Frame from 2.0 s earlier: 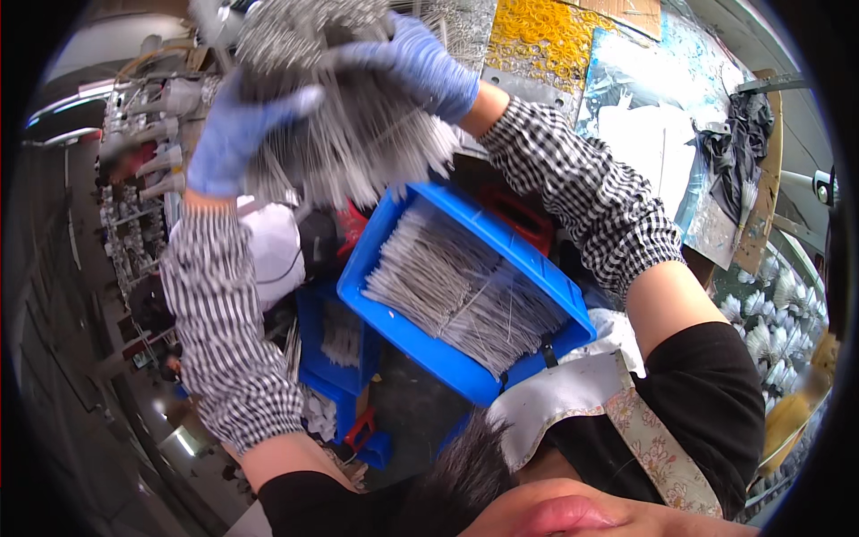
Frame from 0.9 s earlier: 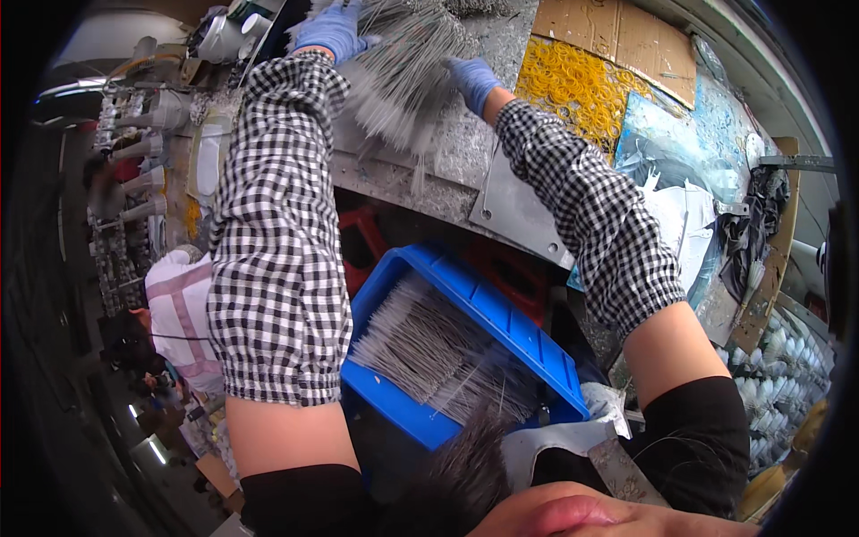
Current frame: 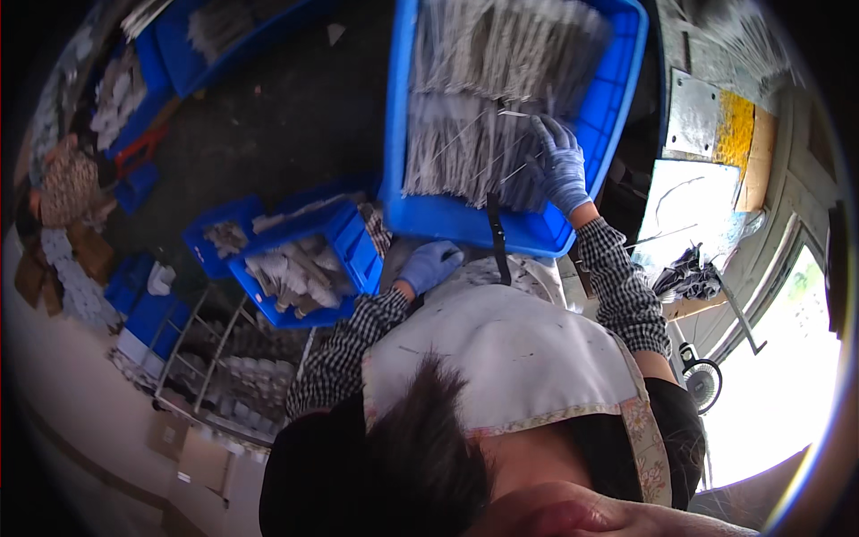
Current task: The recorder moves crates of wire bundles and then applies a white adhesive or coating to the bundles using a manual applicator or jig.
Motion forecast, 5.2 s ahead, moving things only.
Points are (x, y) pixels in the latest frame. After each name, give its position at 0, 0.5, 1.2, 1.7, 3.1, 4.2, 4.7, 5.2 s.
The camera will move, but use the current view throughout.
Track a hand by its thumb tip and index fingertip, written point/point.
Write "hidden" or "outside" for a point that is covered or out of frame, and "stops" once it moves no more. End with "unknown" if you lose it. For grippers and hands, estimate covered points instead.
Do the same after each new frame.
blue crate of wire brushes: (503, 114) (505, 100) (533, 80) (463, 81) (302, 291) (302, 304) (315, 319) (315, 319)
left hand: (459, 251)/(455, 248) (487, 220)/(494, 209) (502, 200)/(486, 184) (462, 214)/(456, 206) (363, 295)/(364, 294) (346, 311)/(362, 303) (354, 215)/(363, 209) (338, 152)/(345, 149)
right hand: (535, 154)/(537, 125) (595, 55)/(598, 37) outside outside (230, 291)/(220, 292) (216, 317)/(199, 317) (234, 295)/(244, 268) (242, 229)/(251, 211)

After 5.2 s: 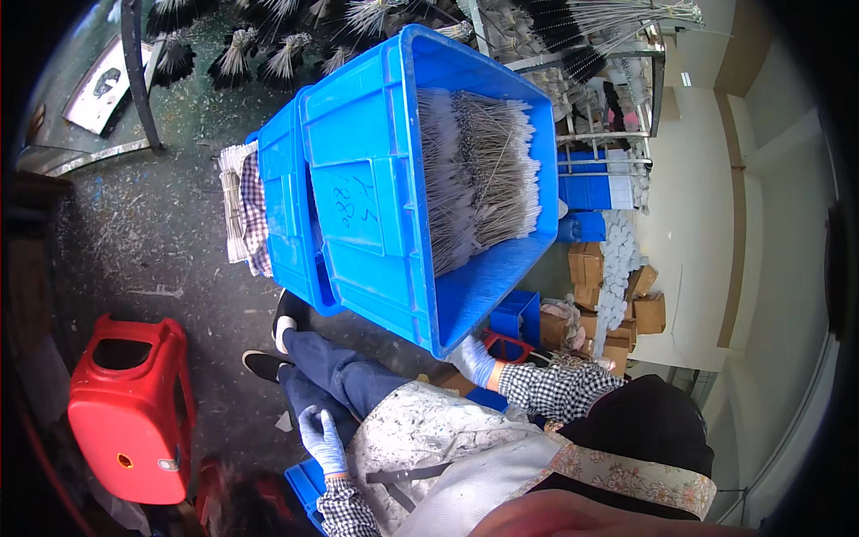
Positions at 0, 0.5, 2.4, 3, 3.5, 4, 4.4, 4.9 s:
left hand: (325, 413)/(317, 409) (332, 401)/(326, 398) (303, 309)/(295, 301) (304, 310)/(294, 302) (289, 358)/(284, 356) (263, 456)/(259, 453) (304, 483)/(304, 479) (332, 477)/(329, 472)
right hand: (459, 321)/(437, 330) (433, 335)/(424, 340) (440, 321)/(440, 316) (440, 323)/(439, 318) (477, 341)/(473, 334) (481, 303)/(454, 284) outside unknown

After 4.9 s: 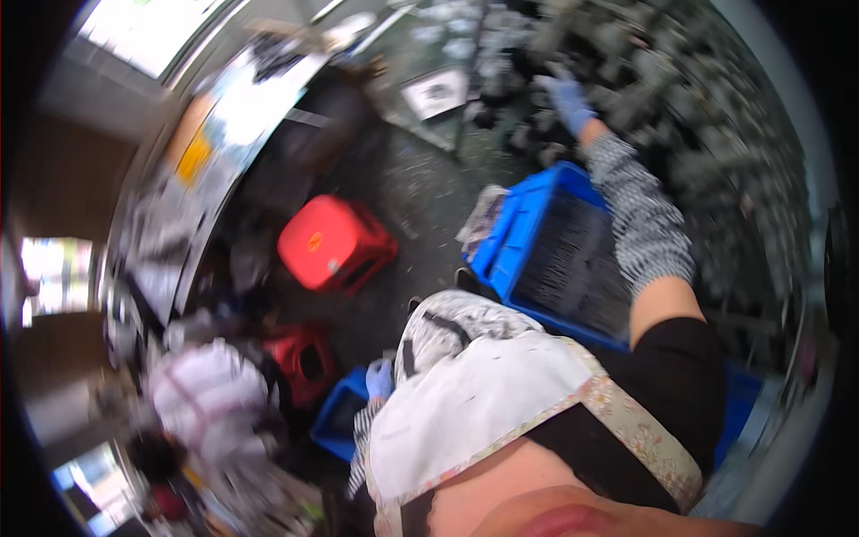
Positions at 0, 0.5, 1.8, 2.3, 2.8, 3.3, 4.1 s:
left hand: (390, 365)/(389, 366) (395, 354)/(393, 354) (368, 400)/(369, 398) (341, 394)/(343, 391) (337, 377)/(338, 373) (342, 381)/(342, 377) (399, 399)/(397, 395)
right hand: (530, 79)/(537, 63) (550, 64)/(553, 58) (470, 175)/(493, 145) (490, 196)/(539, 163) (533, 219)/(583, 206) (503, 289)/(538, 271) (517, 126)/(536, 102)

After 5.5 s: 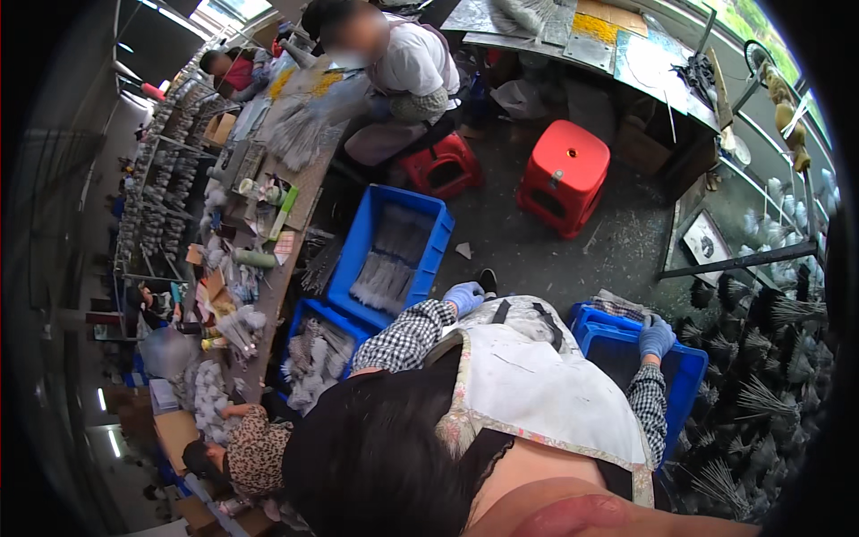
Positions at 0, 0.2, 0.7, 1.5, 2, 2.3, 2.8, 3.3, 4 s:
left hand: (482, 297)/(480, 293) (470, 301)/(469, 296) (466, 309)/(464, 304) (445, 284)/(445, 282) (470, 267)/(472, 266) (512, 301)/(516, 297) (527, 344)/(525, 343) (515, 343)/(516, 340) (516, 337)/(520, 332)
right hand: (648, 316)/(652, 319) (648, 313)/(652, 316) (651, 312)/(654, 314) (673, 336)/(697, 340) (597, 354)/(632, 358) (588, 352)/(614, 352) (585, 350)/(601, 340) (566, 359)/(594, 347) (561, 360)/(584, 351)

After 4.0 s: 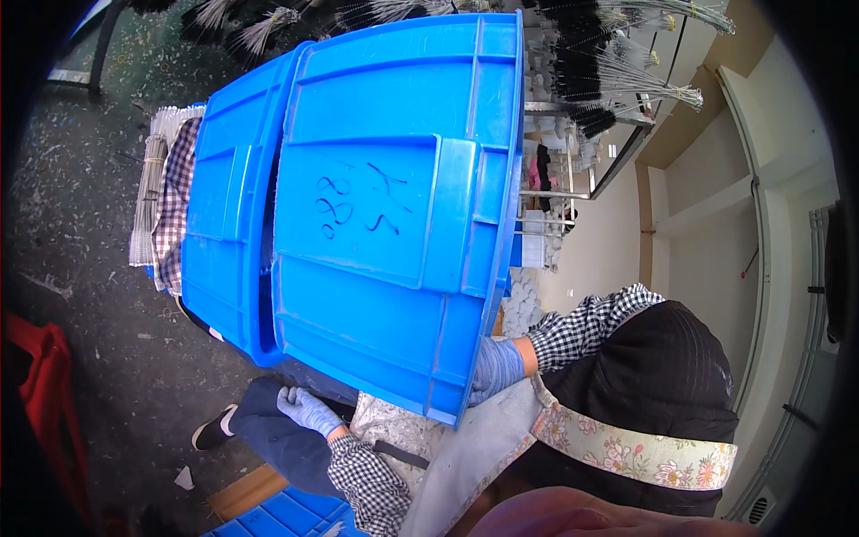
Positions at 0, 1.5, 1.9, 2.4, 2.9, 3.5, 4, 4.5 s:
left hand: (302, 394)/(286, 388) (300, 502)/(283, 503) (335, 531)/(324, 530) outside outside outside unknown
right hand: (456, 411)/(421, 382) (397, 333)/(392, 275) (392, 332)/(404, 291) (243, 389)/(213, 365) (110, 300)/(101, 274) (152, 439)/(134, 408) unknown

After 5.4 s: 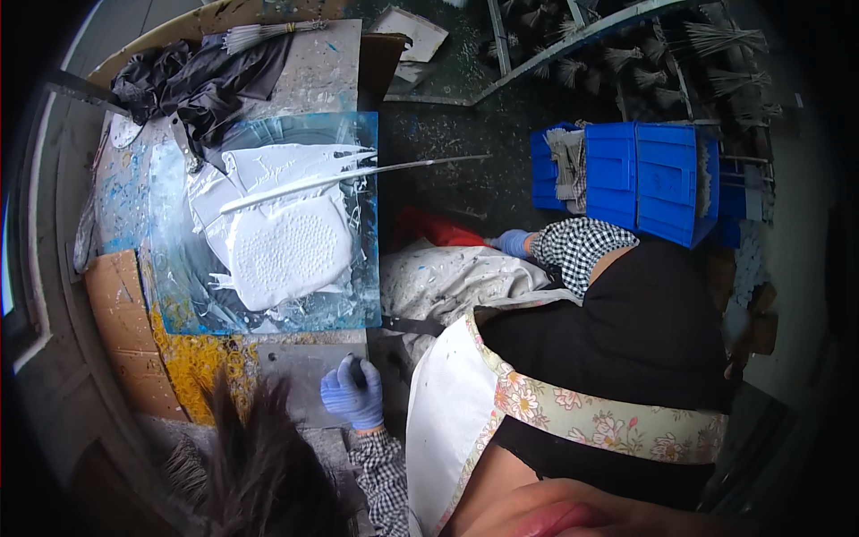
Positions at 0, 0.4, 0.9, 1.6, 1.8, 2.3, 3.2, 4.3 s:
long thin metal rod: (352, 176) (352, 176) (352, 176) (352, 176) (352, 176) (361, 182) (327, 293) (299, 318)
metal putty scraper: (185, 148) (185, 148) (185, 148) (185, 148) (185, 148) (185, 148) (189, 157) (214, 222)
left hand: (361, 362)/(351, 359) (336, 373)/(330, 376) (329, 372)/(326, 383) (331, 370)/(328, 381) (329, 369)/(327, 379) (376, 333)/(375, 342) (416, 309)/(427, 287) (403, 342)/(399, 320)
right hand: (489, 254)/(492, 248) (444, 230)/(439, 224) (454, 241)/(451, 238) (448, 236)/(446, 233) (451, 235)/(447, 231) (492, 119)/(481, 138) (228, 124)/(213, 127) (189, 135)/(183, 129)

